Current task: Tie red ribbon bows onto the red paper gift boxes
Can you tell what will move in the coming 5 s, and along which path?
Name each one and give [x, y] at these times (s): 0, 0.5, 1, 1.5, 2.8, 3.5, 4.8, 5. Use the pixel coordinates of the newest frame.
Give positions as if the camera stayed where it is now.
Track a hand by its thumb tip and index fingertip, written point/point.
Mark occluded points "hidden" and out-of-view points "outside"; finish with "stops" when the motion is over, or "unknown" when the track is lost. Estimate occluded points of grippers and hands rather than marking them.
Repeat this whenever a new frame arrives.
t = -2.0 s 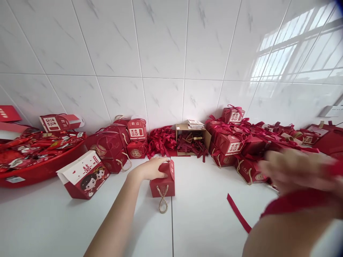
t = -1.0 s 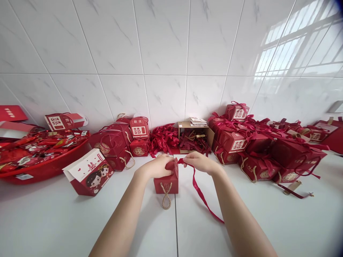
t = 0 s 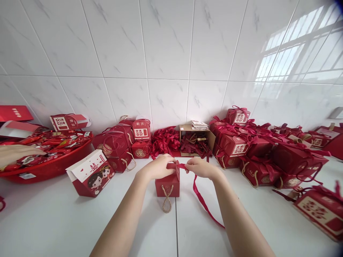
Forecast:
red paper gift box with rope handles: [168, 183] [168, 183] [168, 181] [168, 181] [176, 184] stops
red satin ribbon: [199, 195] [199, 197] [193, 196] [193, 188] [192, 183] [190, 182] [192, 185] [192, 185]
left hand: [174, 170]/[178, 164] [174, 165]/[176, 168] [172, 154]/[175, 157] [172, 160]/[174, 150] [168, 169]/[172, 159] [170, 169]/[172, 160] stops
right hand: [184, 167]/[188, 174] [180, 168]/[185, 175] [177, 162]/[177, 161] [187, 148]/[184, 155] [181, 170]/[183, 175] [178, 168]/[181, 174] [179, 171]/[185, 175] [179, 171]/[186, 175]

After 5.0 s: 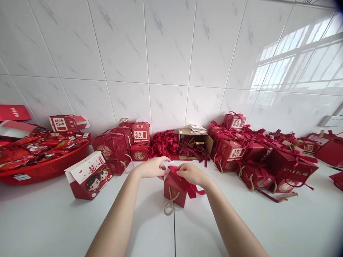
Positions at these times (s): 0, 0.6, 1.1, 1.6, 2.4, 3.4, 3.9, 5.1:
red paper gift box with rope handles: [175, 188] [178, 190] [178, 188] [180, 188] [184, 191] [183, 203] stops
red satin ribbon: [191, 188] [193, 189] [161, 170] [168, 178] [177, 172] [189, 188] [189, 188] [182, 184]
left hand: [170, 173]/[172, 163] [173, 169]/[170, 170] [129, 142]/[124, 141] [168, 172]/[166, 171] [175, 172]/[175, 177] [171, 186]/[163, 195] [170, 187]/[160, 195] [158, 140]/[168, 142]
right hand: [178, 174]/[185, 177] [177, 174]/[185, 178] [178, 170]/[183, 176] [174, 176]/[176, 179] [209, 185]/[206, 173] [212, 188]/[215, 192] [207, 192]/[209, 198] [198, 156]/[193, 151]

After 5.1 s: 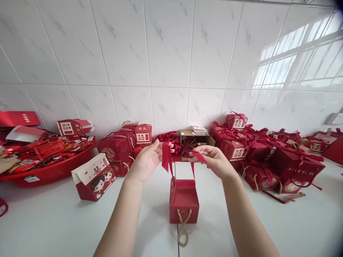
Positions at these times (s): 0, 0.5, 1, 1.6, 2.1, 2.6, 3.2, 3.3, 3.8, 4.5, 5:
red satin ribbon: [183, 183] [183, 182] [182, 181] [180, 182] [182, 182] [183, 182] [187, 187] [187, 186] [187, 184] [186, 176] [183, 188]
left hand: [159, 140]/[169, 143] [166, 146]/[157, 130] [163, 144]/[160, 140] [161, 143]/[154, 142] [158, 140]/[156, 139] [163, 143]/[158, 141] [170, 144]/[166, 144] [176, 148]/[173, 148] [180, 156]/[177, 147] [155, 165]/[153, 163] [141, 199]/[145, 198]
right hand: [199, 155]/[194, 151] [202, 145]/[200, 145] [211, 141]/[209, 140] [209, 141]/[206, 141] [210, 141]/[209, 140] [215, 140]/[212, 140] [213, 140]/[210, 139] [204, 145]/[200, 141] [190, 160]/[182, 161] [216, 169]/[216, 176] [235, 194]/[232, 198]

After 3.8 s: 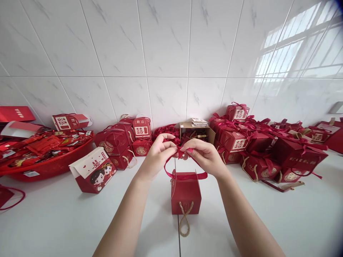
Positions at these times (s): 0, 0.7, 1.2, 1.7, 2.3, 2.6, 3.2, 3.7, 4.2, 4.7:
red satin ribbon: [185, 176] [185, 168] [182, 179] [181, 181] [183, 183] [183, 183] [192, 175] [192, 172] [189, 179] [188, 181]
left hand: [178, 147]/[175, 138] [152, 158]/[150, 155] [141, 191]/[144, 189] [176, 182]/[168, 182] [166, 180]/[160, 190] [169, 178]/[166, 180] [186, 175]/[189, 175] [185, 168]/[182, 172] [180, 172]/[182, 170] [178, 181]/[171, 189]
right hand: [188, 151]/[180, 152] [215, 160]/[215, 167] [234, 184]/[231, 187] [190, 179]/[195, 186] [198, 180]/[204, 187] [200, 186]/[206, 188] [204, 161]/[201, 172] [198, 174]/[196, 179] [189, 175]/[187, 180] [191, 180]/[189, 187]

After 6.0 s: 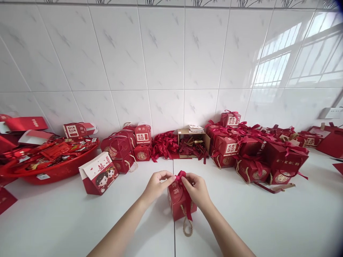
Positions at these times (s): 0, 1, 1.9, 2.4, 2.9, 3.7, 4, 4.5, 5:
red paper gift box with rope handles: [182, 198] [180, 201] [175, 206] [174, 206] stops
red satin ribbon: [181, 178] [178, 185] [175, 186] [173, 187] [173, 190] [172, 192] [170, 194] [170, 194] [171, 191]
left hand: [175, 177]/[176, 181] [175, 181]/[173, 184] [170, 186]/[173, 186] [169, 185]/[171, 186] [167, 186]/[172, 182] [166, 187]/[170, 189] [168, 190]/[170, 190] [173, 183]/[173, 189] [175, 184]/[168, 188]
right hand: [182, 177]/[184, 182] [178, 181]/[178, 190] [185, 185]/[182, 180] [177, 186]/[175, 175] [184, 187]/[169, 188] [183, 192]/[167, 196] [184, 190]/[170, 198] [181, 190]/[170, 200] [180, 190]/[171, 202]

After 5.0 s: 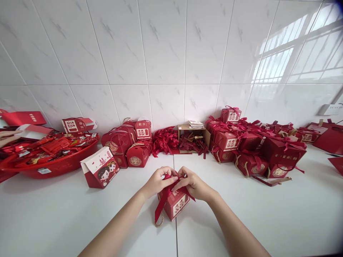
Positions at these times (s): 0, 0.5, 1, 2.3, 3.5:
red satin ribbon: [173, 183] [175, 182] [173, 182] [172, 184] [167, 190]
left hand: [177, 177]/[169, 181] [177, 178]/[173, 184] [177, 180]/[172, 182] [172, 178]/[164, 183] [168, 175]/[162, 187]
right hand: [181, 183]/[173, 194] [183, 176]/[185, 173] [185, 176]/[183, 172] [179, 177]/[182, 182] [170, 187]/[169, 188]

